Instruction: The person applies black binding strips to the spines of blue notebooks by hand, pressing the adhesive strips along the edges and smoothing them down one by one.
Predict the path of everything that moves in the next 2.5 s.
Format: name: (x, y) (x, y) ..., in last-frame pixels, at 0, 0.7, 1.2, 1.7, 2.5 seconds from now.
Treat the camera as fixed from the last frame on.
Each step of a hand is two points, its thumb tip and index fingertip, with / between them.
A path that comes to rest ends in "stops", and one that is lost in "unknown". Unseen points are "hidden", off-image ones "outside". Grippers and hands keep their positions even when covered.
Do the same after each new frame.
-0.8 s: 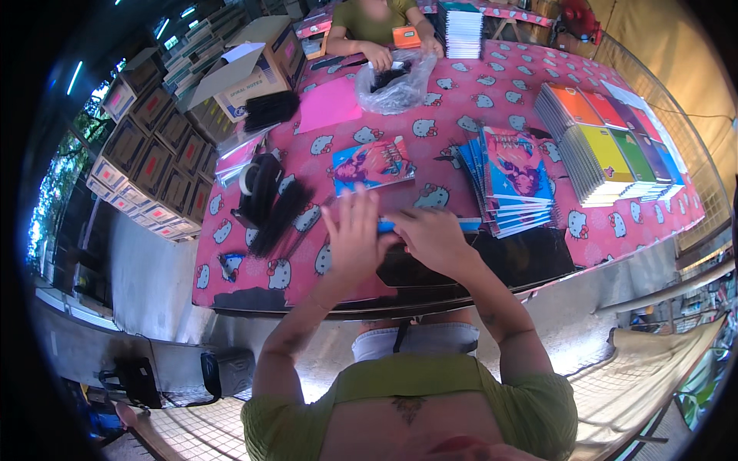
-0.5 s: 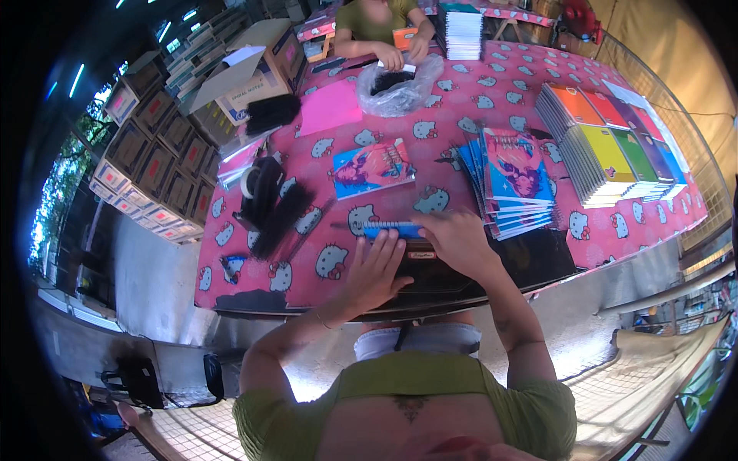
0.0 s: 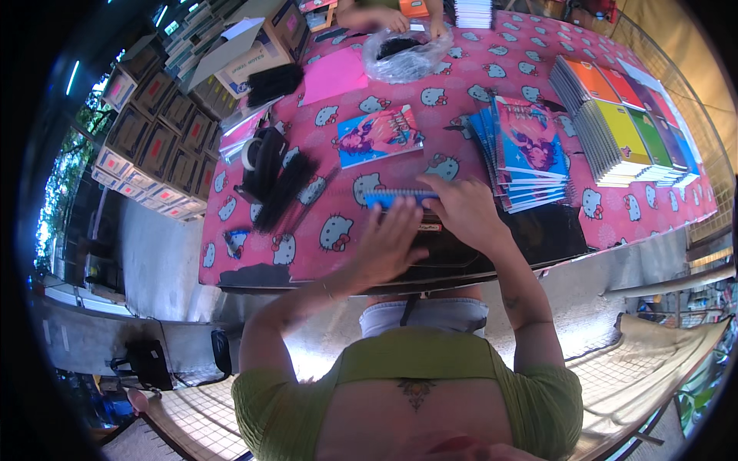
blue spiral notebook: (426, 202) (414, 202) (402, 201) (394, 201) (393, 203)
left hand: (420, 232)/(406, 182) (433, 254)/(423, 213) (433, 228)/(418, 181) (440, 214)/(422, 164) (436, 203)/(433, 194)
right hand: (426, 204)/(422, 181) (443, 204)/(446, 195) (439, 204)/(437, 195) (436, 211)/(430, 199) (455, 205)/(452, 194)

